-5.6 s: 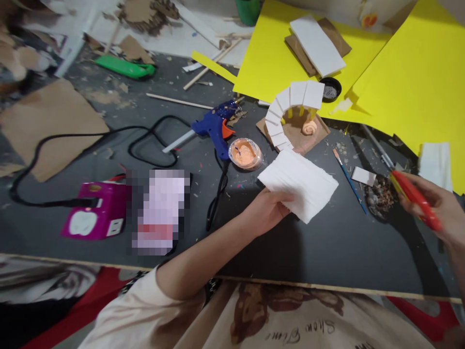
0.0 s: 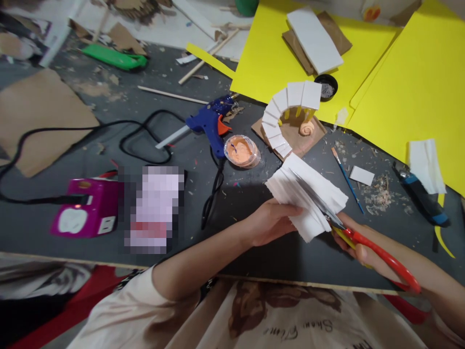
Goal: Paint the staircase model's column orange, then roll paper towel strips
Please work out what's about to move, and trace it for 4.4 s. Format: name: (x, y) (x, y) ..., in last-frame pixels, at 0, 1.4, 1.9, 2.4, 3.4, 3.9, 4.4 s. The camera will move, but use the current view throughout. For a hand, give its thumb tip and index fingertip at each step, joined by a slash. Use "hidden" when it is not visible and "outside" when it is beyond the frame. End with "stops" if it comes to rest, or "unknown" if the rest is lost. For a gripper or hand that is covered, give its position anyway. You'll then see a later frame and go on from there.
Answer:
white paper towel piece: (309, 194) (306, 189) (318, 180) (322, 187) (318, 182) (301, 199) (301, 208)
scissors with red and yellow handles: hidden (364, 239) (375, 230) (362, 226) (369, 230) (391, 193) (393, 190)
left hand: (307, 212)/(312, 202) (297, 183)/(284, 183) (299, 194)/(305, 182) (302, 204)/(310, 185) (294, 192)/(306, 182) (290, 196)/(292, 197) (296, 198)/(295, 200)

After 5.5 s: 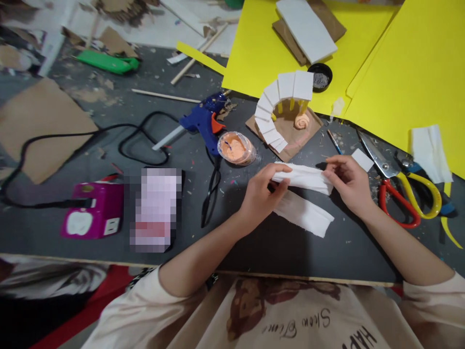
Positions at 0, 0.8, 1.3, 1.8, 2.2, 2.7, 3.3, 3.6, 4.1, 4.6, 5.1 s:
white paper towel piece: (303, 178) (303, 174) (305, 173) (303, 172) (302, 172) stops
left hand: (289, 178)/(291, 173) (281, 180)/(288, 167) (283, 186)/(303, 172) (288, 187)/(296, 182) (289, 182)/(293, 185) (287, 177)/(284, 181) (282, 173)/(282, 174) (281, 181)/(292, 182) (286, 176)/(283, 179) (281, 169)/(276, 176) (278, 172)/(287, 174)
right hand: (325, 172)/(326, 163) (330, 170)/(318, 173) (321, 181)/(319, 166) (311, 189)/(306, 186) (312, 182)/(312, 186) (315, 179)/(319, 183) (327, 179)/(313, 174) (318, 184)/(310, 182) (315, 178)/(314, 179) (320, 172)/(326, 179) (326, 178)/(309, 176)

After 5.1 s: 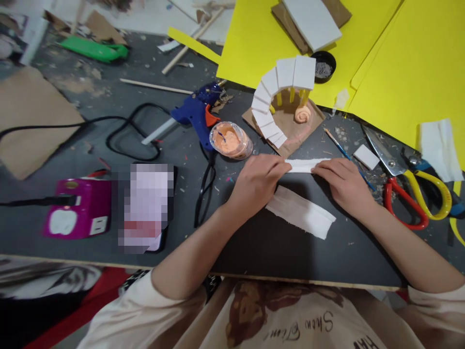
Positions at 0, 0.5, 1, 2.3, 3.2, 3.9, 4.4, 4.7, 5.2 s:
white paper towel piece: (302, 166) (303, 166) (303, 169) (302, 169) (300, 170) (302, 168) (305, 167) (307, 167) (312, 170)
left hand: (277, 169)/(286, 172) (284, 172)/(288, 167) (283, 171)/(286, 170) (283, 175)/(289, 174) (282, 168)/(281, 170) (283, 163)/(277, 164) (285, 174)/(292, 172) (290, 167)/(288, 175) (299, 169)/(299, 172)
right hand: (328, 175)/(310, 173) (322, 172)/(315, 173) (319, 174)/(322, 176) (319, 176)/(313, 172) (316, 179)/(310, 174) (324, 166)/(319, 164) (322, 174)/(316, 170) (323, 168)/(321, 169) (341, 169)/(334, 167)

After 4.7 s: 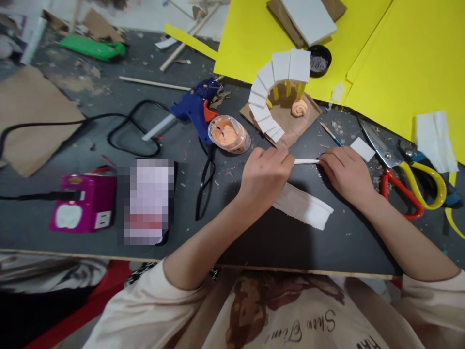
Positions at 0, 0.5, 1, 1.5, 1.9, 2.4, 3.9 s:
left hand: (288, 160)/(286, 169) (296, 162)/(297, 165) (300, 163)/(293, 161) (301, 166)/(294, 167) (295, 162)/(291, 165) (300, 165)/(294, 170) (301, 172)/(294, 167)
right hand: (320, 162)/(319, 163) (338, 161)/(331, 160) (305, 169)/(311, 177) (296, 169)/(303, 180) (296, 164)/(306, 175) (298, 166)/(304, 178) (300, 168)/(301, 174)

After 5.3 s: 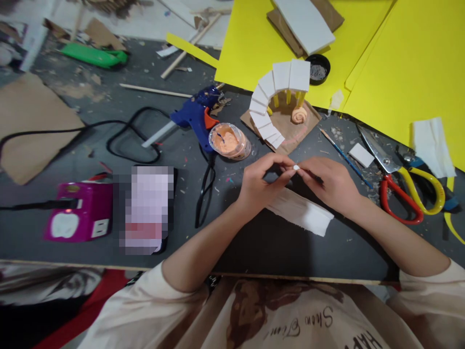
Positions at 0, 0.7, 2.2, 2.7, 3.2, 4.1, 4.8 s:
white paper towel piece: (297, 169) (299, 167) (301, 175) (295, 178) (296, 174) (297, 176) (310, 180)
left hand: (294, 170)/(294, 166) (297, 171)/(294, 170) (295, 177)/(298, 180) (298, 176)/(290, 181) (294, 173)/(298, 169) (296, 175)/(296, 177) (299, 173)/(296, 169)
right hand: (300, 172)/(294, 175) (300, 168)/(296, 167) (298, 171)/(304, 178) (295, 174)/(297, 182) (295, 172)/(291, 179) (292, 172)/(299, 181) (297, 171)/(301, 179)

